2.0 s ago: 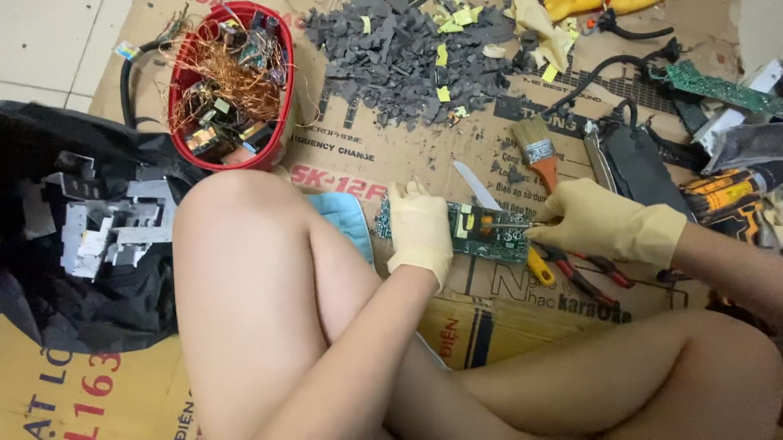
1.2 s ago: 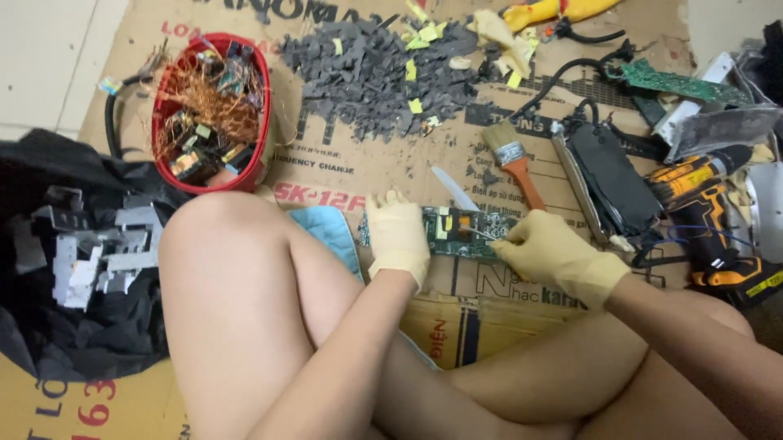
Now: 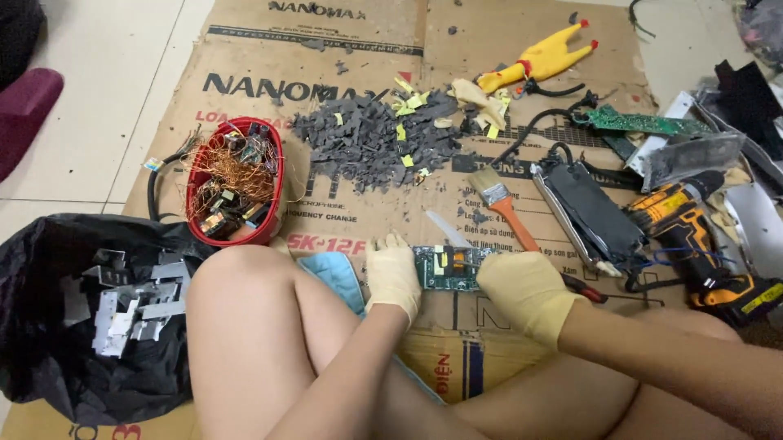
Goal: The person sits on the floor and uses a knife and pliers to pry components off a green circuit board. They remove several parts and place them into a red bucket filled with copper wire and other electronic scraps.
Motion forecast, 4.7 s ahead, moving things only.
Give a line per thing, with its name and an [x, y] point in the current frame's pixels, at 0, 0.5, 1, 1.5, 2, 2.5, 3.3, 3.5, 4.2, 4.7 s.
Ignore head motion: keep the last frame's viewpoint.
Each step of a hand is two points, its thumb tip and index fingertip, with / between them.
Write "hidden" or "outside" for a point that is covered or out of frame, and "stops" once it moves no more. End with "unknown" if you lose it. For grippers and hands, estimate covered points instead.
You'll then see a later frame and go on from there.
green circuit board with transformer: [431, 268] [429, 264] [438, 271] [436, 266] [456, 248] [462, 259] [441, 284] [433, 284] [433, 283] [426, 292]
screwdriver with amber handle: [502, 267] [505, 272] [563, 289] [524, 273] [546, 262] [559, 251] [505, 280] [514, 269] [517, 304] [507, 313]
left hand: [404, 266]/[393, 232] [409, 284]/[390, 231] [420, 280]/[417, 248] [446, 282]/[447, 243] [474, 249]/[493, 230] [491, 286]/[475, 218] [453, 292]/[435, 264] [442, 299]/[455, 260] [442, 284]/[441, 261] [437, 300]/[420, 291]
right hand: [498, 272]/[494, 276] [479, 282]/[492, 291] [539, 300]/[536, 300] [510, 278]/[509, 272] [527, 256]/[524, 266] [525, 242]/[529, 256] [491, 286]/[497, 286] [496, 276]/[496, 280] [520, 308]/[519, 306] [507, 320]/[502, 311]

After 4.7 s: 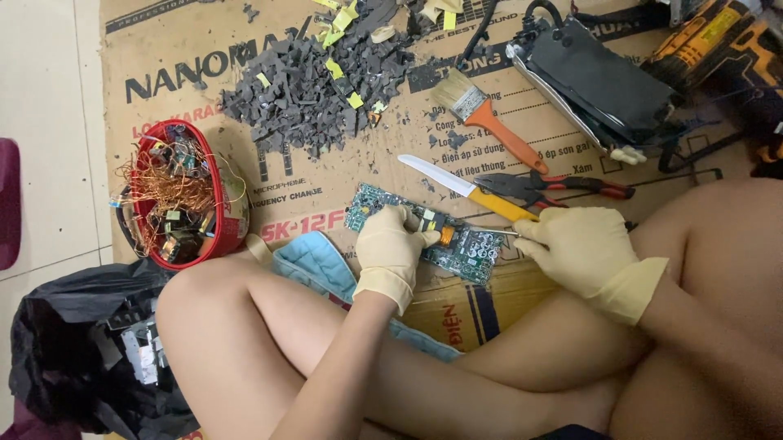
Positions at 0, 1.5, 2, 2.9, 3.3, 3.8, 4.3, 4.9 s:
screwdriver with amber handle: [526, 236] [517, 231] [511, 239] [510, 217] [502, 211] [495, 210] [498, 217] [486, 232]
right hand: [525, 248]/[522, 231] [519, 237]/[519, 217] [504, 251]/[520, 239] [510, 220]/[503, 208] [508, 216]/[495, 202] [495, 214]/[485, 222] [501, 220]/[499, 221] [483, 240]/[489, 254]

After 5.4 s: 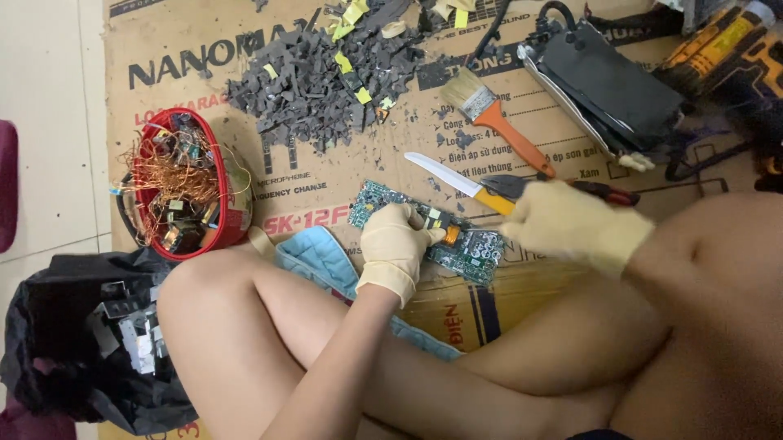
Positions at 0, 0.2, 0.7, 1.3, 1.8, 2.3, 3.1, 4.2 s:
green circuit board with transformer: [426, 231] [425, 232] [424, 234] [427, 231] [424, 231] [424, 230] [433, 228] [453, 246]
screwdriver with amber handle: [510, 225] [505, 214] [502, 216] [499, 220] [476, 243] [489, 229] hidden hidden
left hand: [441, 237]/[422, 230] [442, 238]/[421, 231] [440, 239]/[421, 233] [446, 237]/[423, 232] [445, 236]/[423, 231] [444, 235]/[422, 230] [454, 232]/[437, 228] [450, 241]/[456, 234]
right hand: [510, 233]/[506, 241] [508, 211]/[514, 224] [475, 241]/[492, 241] [501, 227]/[505, 232] [475, 255]/[484, 264] [487, 228]/[499, 232] [498, 237]/[519, 235] [520, 299]/[536, 293]

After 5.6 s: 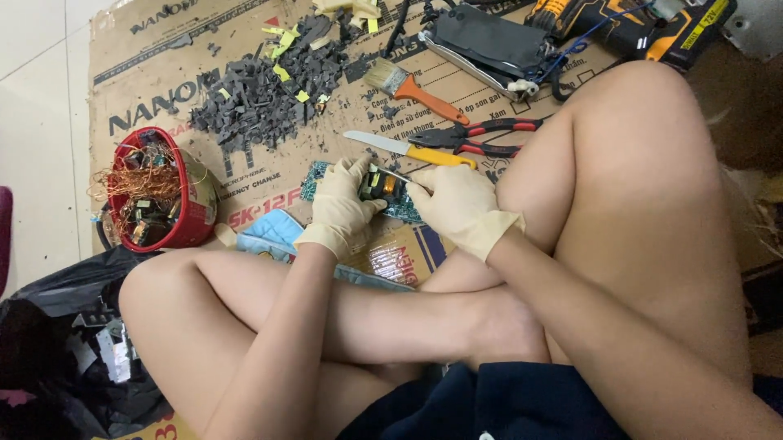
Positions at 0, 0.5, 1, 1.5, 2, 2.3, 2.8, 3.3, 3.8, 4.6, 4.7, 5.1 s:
green circuit board with transformer: [367, 192] [366, 192] [368, 189] [347, 167] [346, 173] [344, 169] [346, 173] [352, 180] [360, 191] [341, 174] stops
screwdriver with amber handle: [414, 182] [414, 182] [417, 185] [416, 177] [414, 176] [413, 177] [412, 179] [410, 181] [414, 183] [442, 178] [430, 177] [394, 173]
left hand: [385, 209]/[374, 161] [392, 210]/[384, 164] [396, 202]/[383, 163] [386, 188]/[349, 153] [374, 190]/[348, 169] [372, 190]/[353, 155] [376, 190]/[356, 157] [380, 197]/[359, 166] [379, 209]/[362, 174] [370, 187]/[349, 164] stops
right hand: [411, 189]/[410, 182] [410, 187]/[412, 178] [408, 186]/[409, 177] [402, 177]/[405, 165] [402, 178]/[405, 165] [400, 178]/[403, 165] [400, 181]/[403, 169] [399, 183]/[404, 172] [403, 185]/[408, 173] [432, 187]/[436, 176] [421, 188]/[425, 174] [395, 177]/[404, 192]

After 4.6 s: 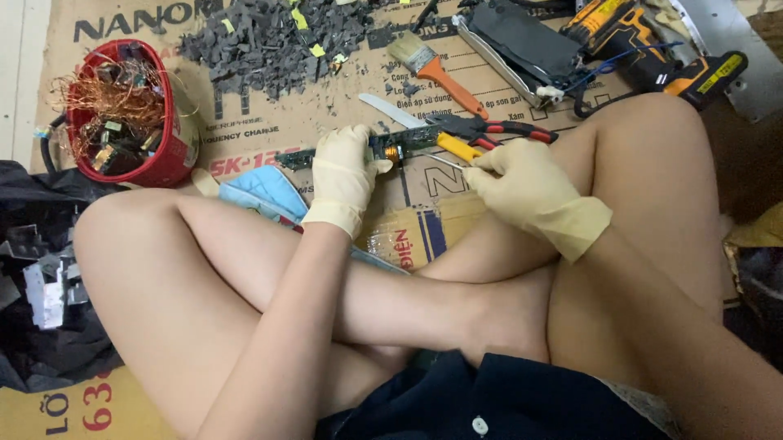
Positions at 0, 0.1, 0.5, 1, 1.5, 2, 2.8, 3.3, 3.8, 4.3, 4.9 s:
screwdriver with amber handle: [477, 171] [466, 168] [435, 158] [414, 152] [406, 165] [407, 153] [423, 152] [431, 142] [431, 133] [420, 147] [410, 170]
right hand: [468, 178]/[469, 168] [457, 176]/[458, 163] [430, 161]/[434, 178] [407, 152]/[412, 158] [400, 174]/[413, 179] [396, 142]/[411, 160] [409, 154]/[410, 148] [424, 143]/[416, 135] [427, 136]/[421, 132] [411, 150]/[412, 151] [396, 169]/[401, 162]

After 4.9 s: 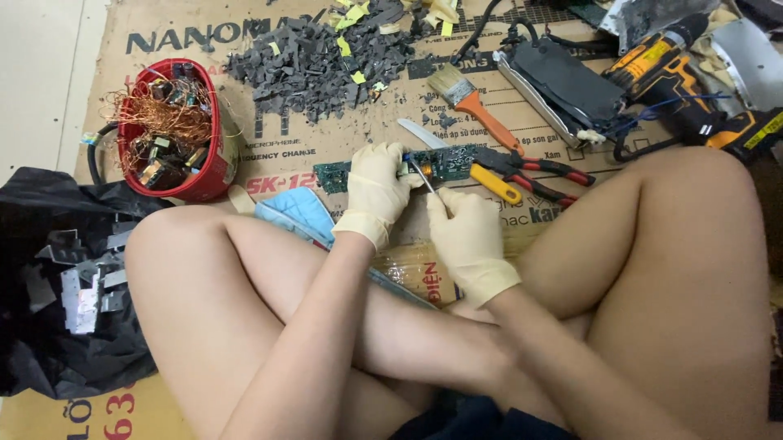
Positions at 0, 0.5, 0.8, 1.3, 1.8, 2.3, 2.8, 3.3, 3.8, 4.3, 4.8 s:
green circuit board with transformer: [394, 170] [390, 170] [391, 174] [394, 167] [397, 169] [392, 173] [394, 175] [392, 182] [394, 202] [390, 206] [398, 205]
screwdriver with amber handle: [437, 198] [434, 163] [434, 172] [434, 186] [511, 165] [496, 208] [490, 210] [490, 210] [485, 215] [523, 180] [479, 195]
small dark gray fragment: hidden hidden hidden hidden [528, 383] [528, 383] [529, 355] hidden hidden hidden hidden
left hand: [422, 186]/[407, 158] [420, 184]/[404, 159] [420, 176]/[407, 161] [421, 176]/[404, 162] [426, 181]/[412, 155] [421, 185]/[406, 163] [416, 191]/[406, 165] [416, 184]/[401, 176] [427, 199]/[405, 186] [413, 216]/[398, 180] [404, 218]/[399, 178]
right hand: [430, 200]/[433, 193] [438, 167]/[445, 157] [424, 175]/[424, 181] [423, 191]/[433, 200] [515, 169]/[503, 180] [506, 230]/[505, 215] [527, 393]/[522, 367] [547, 151]/[552, 115] [497, 228]/[503, 209] [534, 195]/[541, 184] [481, 196]/[480, 197]

